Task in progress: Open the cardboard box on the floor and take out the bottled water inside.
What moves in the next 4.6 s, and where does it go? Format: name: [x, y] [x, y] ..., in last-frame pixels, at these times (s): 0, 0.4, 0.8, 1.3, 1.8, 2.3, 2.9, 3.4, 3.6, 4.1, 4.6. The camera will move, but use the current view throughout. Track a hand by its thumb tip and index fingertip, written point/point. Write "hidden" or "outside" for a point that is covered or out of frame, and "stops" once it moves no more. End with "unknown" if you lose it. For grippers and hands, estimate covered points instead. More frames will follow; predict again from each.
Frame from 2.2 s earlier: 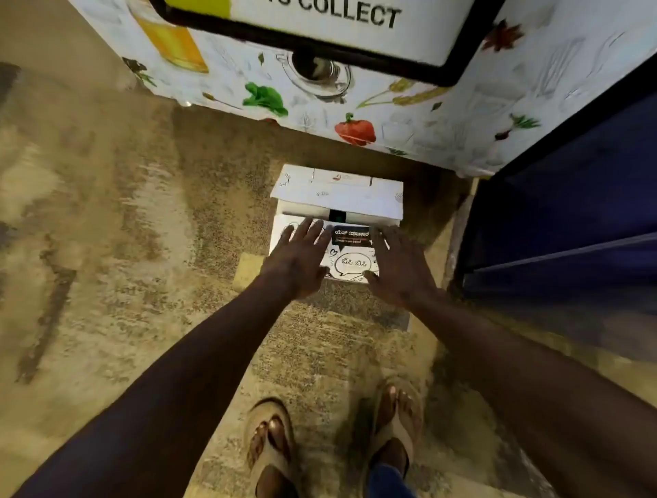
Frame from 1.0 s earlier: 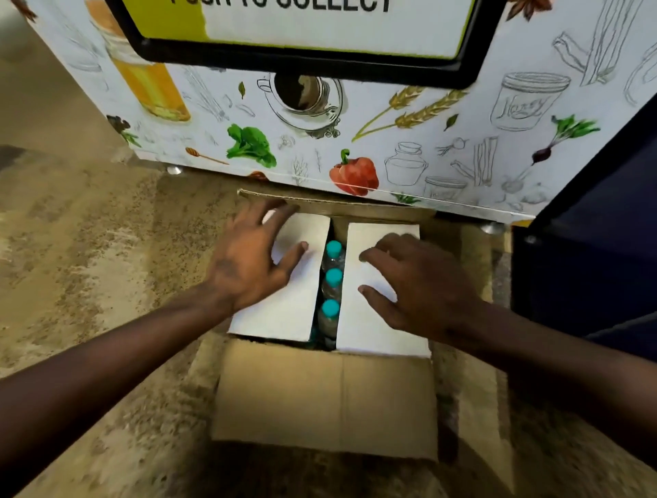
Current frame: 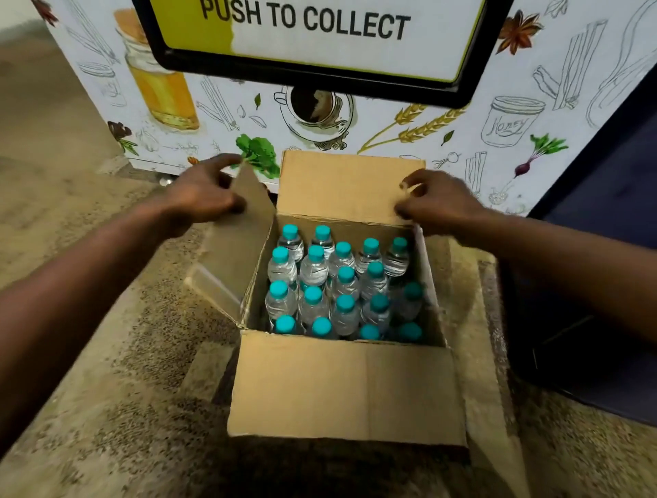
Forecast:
water bottle with teal cap: [409, 336] [409, 336] [409, 336] [409, 336] [409, 336] [403, 337] [525, 292] [508, 357] [490, 359] [482, 358] [490, 357]
water bottle with teal cap: [369, 336] [369, 336] [369, 336] [369, 336] [369, 336] [406, 317] [471, 286] [497, 354] [473, 352] [470, 338] [465, 332]
left hand: [244, 204]/[241, 158] [257, 264]/[244, 256] [263, 275]/[255, 253] [261, 280]/[263, 248] [368, 313]/[365, 288] [363, 343]/[356, 317] [477, 276]/[458, 248] [482, 348]/[485, 320] [457, 342]/[460, 319] [457, 329]/[464, 304] [349, 290]/[355, 275]
right hand: [395, 207]/[400, 184] [454, 244]/[467, 239] [421, 278]/[423, 280] [415, 286]/[418, 294] [391, 306]/[398, 291] [381, 333]/[403, 316] [526, 274]/[534, 274] [505, 341]/[513, 330] [489, 345]/[494, 333] [483, 350]/[495, 327] [378, 308]/[379, 288]

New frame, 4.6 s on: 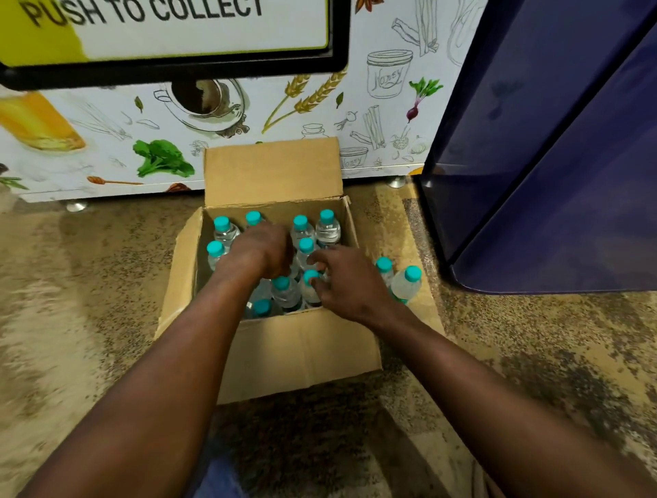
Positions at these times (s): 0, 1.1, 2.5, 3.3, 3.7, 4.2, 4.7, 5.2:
water bottle with teal cap: [312, 290] [369, 255] [387, 341] stops
water bottle with teal cap: [286, 295] [330, 274] [383, 312] hidden hidden [388, 306] stops
water bottle with teal cap: [336, 269] [336, 269] [336, 269] [335, 279] [332, 275] [376, 214] [380, 235] [373, 244]
water bottle with teal cap: [308, 257] [308, 257] [308, 257] [308, 257] [308, 257] [311, 269] stops
left hand: [287, 269]/[289, 253] [364, 250]/[351, 226] [389, 306]/[383, 288] [268, 294]/[264, 269] [295, 280]/[294, 243] [306, 272]/[315, 238] [307, 266]/[318, 241] [315, 261]/[315, 238]
right hand: [312, 277]/[309, 260] [377, 236]/[388, 213] [392, 346]/[392, 317] [326, 271]/[326, 249] [335, 270]/[328, 250] [394, 182]/[398, 172] [383, 217]/[387, 206] [364, 230]/[377, 221]

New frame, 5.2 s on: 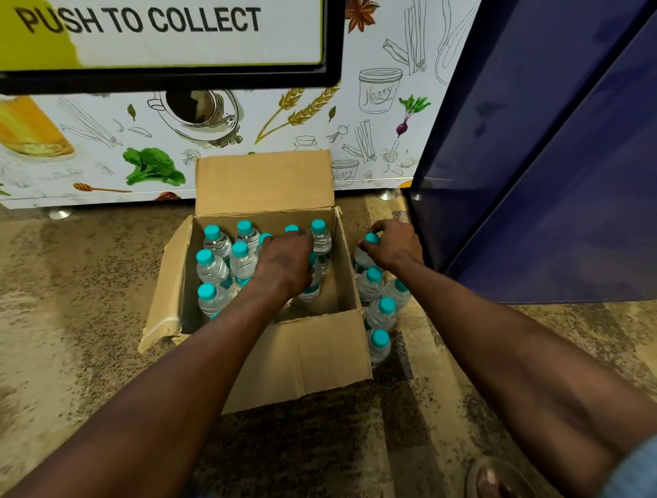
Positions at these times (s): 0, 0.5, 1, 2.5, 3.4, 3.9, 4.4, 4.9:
water bottle with teal cap: [308, 279] [324, 235] [375, 211] [398, 265] stops
water bottle with teal cap: hidden hidden hidden [292, 280] [349, 229] [386, 239] [419, 314] [411, 328]
left hand: [309, 270]/[308, 247] [334, 212]/[320, 199] [361, 195]/[349, 173] [297, 268]/[292, 247] [361, 245]/[362, 202] [393, 279]/[384, 228] [310, 289]/[305, 262] [257, 300]/[264, 275]
right hand: [357, 240]/[370, 231] [391, 214]/[393, 202] [359, 211]/[378, 177] [388, 237]/[406, 241] [361, 229]/[371, 197] [391, 229]/[396, 202] [428, 312]/[410, 286] [425, 330]/[415, 307]

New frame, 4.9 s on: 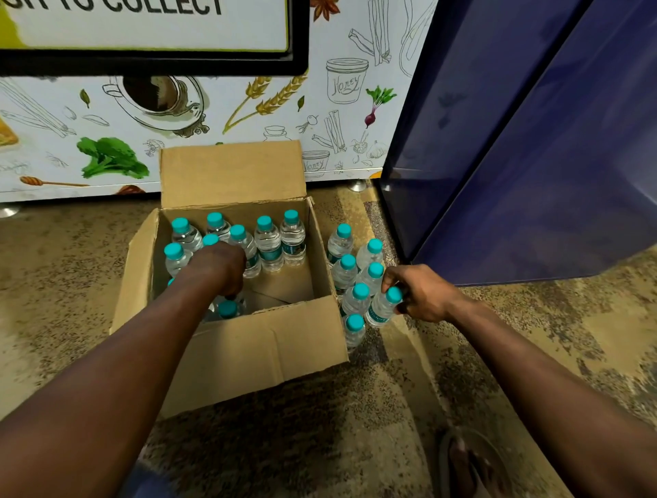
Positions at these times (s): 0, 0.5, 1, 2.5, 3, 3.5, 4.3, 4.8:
water bottle with teal cap: [231, 291] [262, 284] [315, 258] [377, 311] [373, 331] [379, 329] stops
water bottle with teal cap: [229, 311] [229, 311] [229, 311] [242, 301] [276, 285] [317, 241] [309, 239] [366, 172]
left hand: [230, 292]/[237, 267] [265, 274]/[269, 252] [331, 247]/[330, 214] [254, 299]/[253, 276] [294, 274]/[282, 249] [331, 224]/[317, 204] [326, 178]/[299, 189] [211, 294]/[204, 270]
right hand: [398, 312]/[387, 291] [387, 286]/[400, 266] [324, 271]/[326, 214] [381, 314]/[366, 280] [381, 340]/[374, 311] [346, 258]/[343, 216] [303, 235]/[306, 196] [368, 175]/[367, 137]

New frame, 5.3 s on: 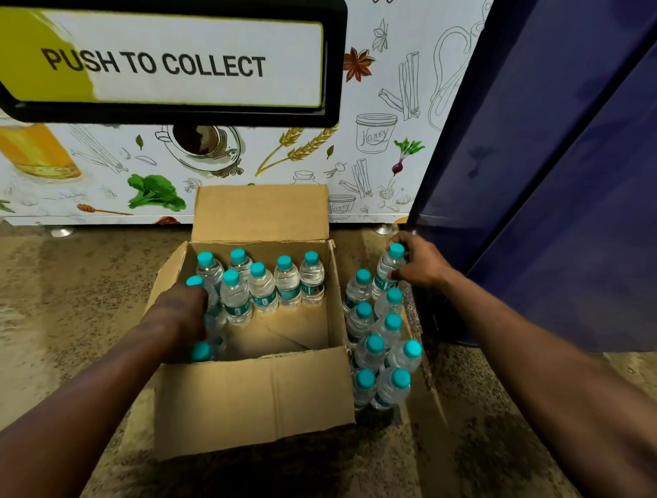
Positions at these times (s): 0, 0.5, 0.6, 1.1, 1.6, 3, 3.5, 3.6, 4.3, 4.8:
water bottle with teal cap: [210, 323] [237, 310] [247, 306] [307, 283] [371, 309] [379, 422] [374, 427] stops
water bottle with teal cap: [203, 353] [203, 353] [203, 353] hidden hidden [267, 333] [298, 319] [308, 321] [446, 315] [419, 315]
left hand: [202, 330]/[204, 306] [232, 301]/[233, 276] [241, 299]/[240, 274] [326, 261]/[299, 253] [312, 284]/[309, 266] [268, 333]/[279, 307] [318, 295]/[307, 269] [332, 297]/[321, 268] [321, 325]/[322, 305] [308, 328]/[309, 307]
right hand: [390, 275]/[390, 250] [392, 282]/[384, 268] [391, 281]/[382, 264] [309, 290]/[311, 249] [349, 295]/[371, 273] [348, 427]/[387, 393] [324, 330]/[344, 281] [307, 328]/[328, 265] [438, 292]/[461, 272] [409, 312]/[424, 291]

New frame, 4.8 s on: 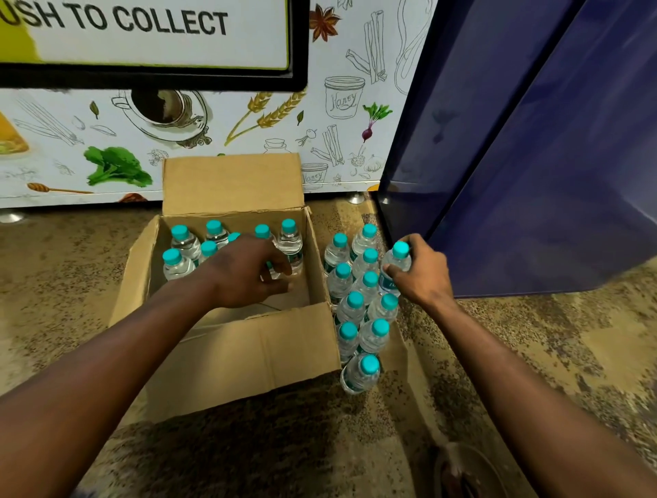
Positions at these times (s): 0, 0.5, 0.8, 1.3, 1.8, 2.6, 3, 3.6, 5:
water bottle with teal cap: [394, 268] [386, 283] [390, 280] [387, 281] stops
water bottle with teal cap: [209, 254] [209, 254] [209, 254] [209, 254] [209, 254] [217, 289] [222, 271] [246, 377] [287, 382]
water bottle with teal cap: [179, 267] [179, 267] [179, 267] [183, 283] [175, 283] [176, 300] [175, 302] [169, 315] [213, 294]
left hand: [292, 285]/[291, 267] [282, 288]/[282, 270] [278, 287]/[277, 269] [204, 260]/[197, 237] [172, 271]/[177, 250] [196, 276]/[180, 264] [196, 283]/[184, 265] [239, 296]/[235, 275] [214, 286]/[222, 256]
right hand: [385, 267]/[398, 247] [380, 281]/[391, 264] [384, 270]/[396, 253] [320, 238]/[323, 222] [219, 265]/[198, 225] [219, 267]/[224, 249] [228, 240]/[249, 232] [254, 344]/[272, 323] [299, 392]/[296, 345]

